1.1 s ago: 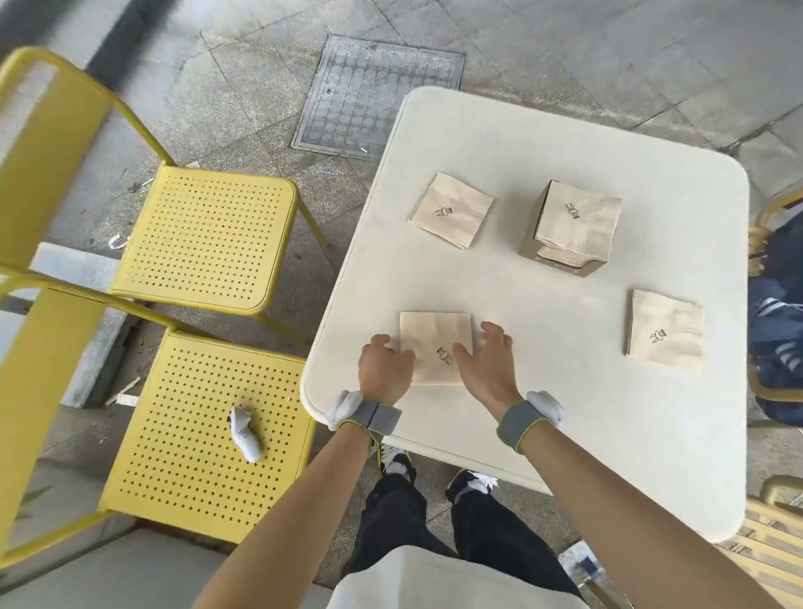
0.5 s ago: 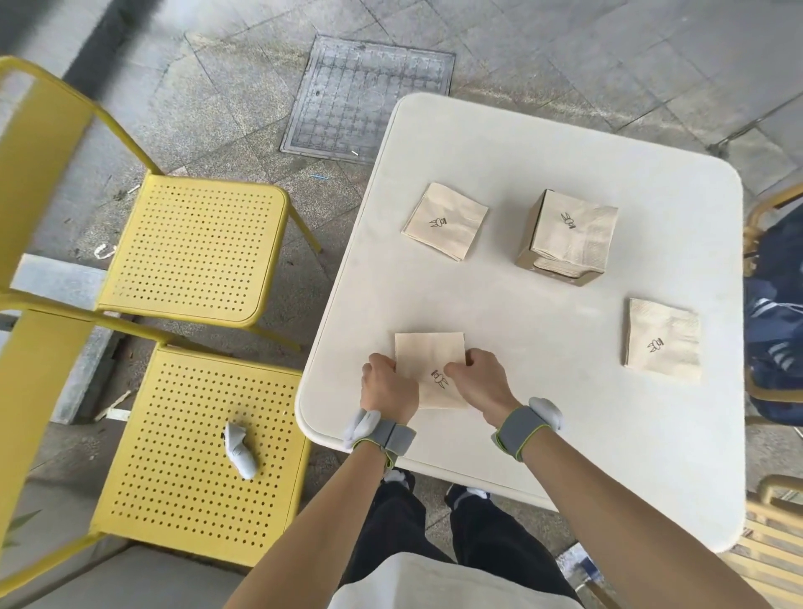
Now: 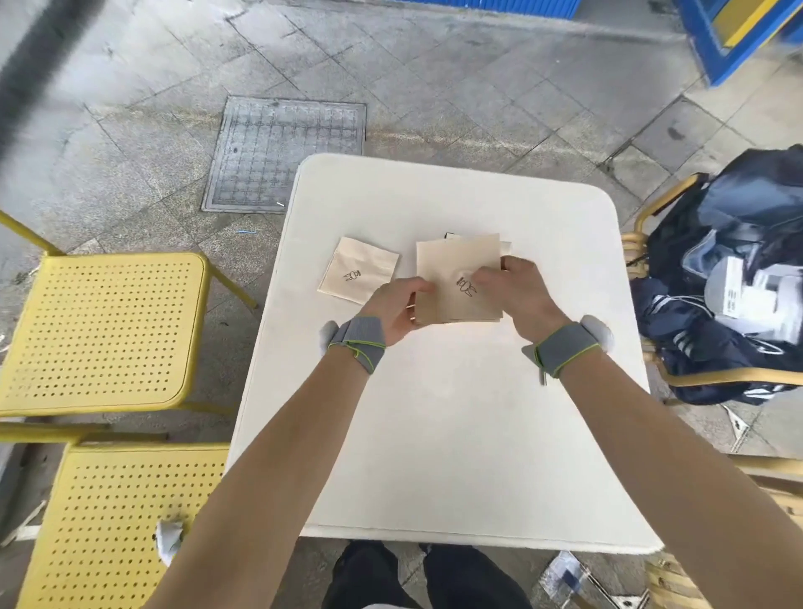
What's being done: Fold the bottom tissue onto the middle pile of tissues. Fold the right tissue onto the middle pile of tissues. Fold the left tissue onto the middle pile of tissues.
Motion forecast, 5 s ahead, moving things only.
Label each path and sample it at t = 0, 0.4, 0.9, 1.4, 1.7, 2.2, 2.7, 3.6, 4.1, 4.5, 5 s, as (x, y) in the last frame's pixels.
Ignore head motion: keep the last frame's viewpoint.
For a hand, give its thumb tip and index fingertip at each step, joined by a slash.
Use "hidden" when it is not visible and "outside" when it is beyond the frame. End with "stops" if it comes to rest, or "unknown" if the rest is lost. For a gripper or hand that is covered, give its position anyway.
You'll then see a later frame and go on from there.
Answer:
brown printed paper tissue: (458, 279) (480, 260) (479, 266) (490, 265) (490, 265) (490, 265) (490, 265) hidden hidden hidden hidden
brown printed paper tissue: (570, 358) (570, 358) (570, 358) (570, 358) (570, 358) (583, 360) (603, 341) (478, 264) stops
left hand: (435, 288)/(438, 286) (448, 255)/(451, 257) (446, 261)/(445, 254) (481, 264)/(484, 252) (548, 331)/(554, 332) (564, 356)/(563, 362) (576, 351)/(557, 352) (449, 259)/(447, 252) (459, 258)/(463, 270) (344, 261)/(338, 251) (328, 276)/(317, 268)
right hand: (478, 275)/(478, 276) (510, 265)/(503, 273) (510, 267)/(509, 273) (556, 266)/(567, 261) (624, 327)/(630, 326) (591, 362)/(598, 367) (611, 335)/(635, 346) (500, 265)/(499, 267) (495, 256)/(498, 272) (433, 243)/(442, 227) (380, 274)/(383, 280)

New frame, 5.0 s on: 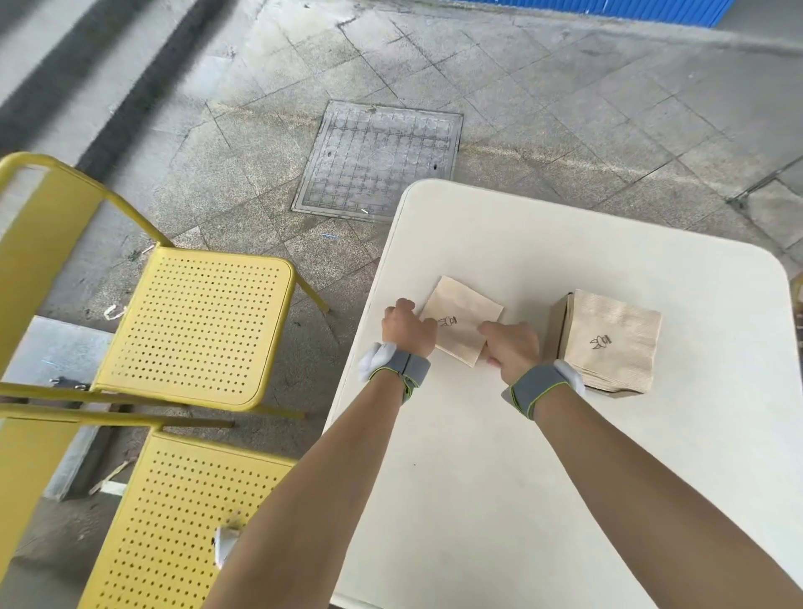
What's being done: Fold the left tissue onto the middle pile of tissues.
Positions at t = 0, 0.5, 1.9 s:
brown printed paper tissue: (458, 320) (461, 326) (606, 333)
left hand: (424, 323)/(410, 309) (426, 334)/(418, 326) (579, 322)/(574, 331)
right hand: (482, 329)/(485, 336) (479, 324)/(483, 327) (637, 335)/(631, 348)

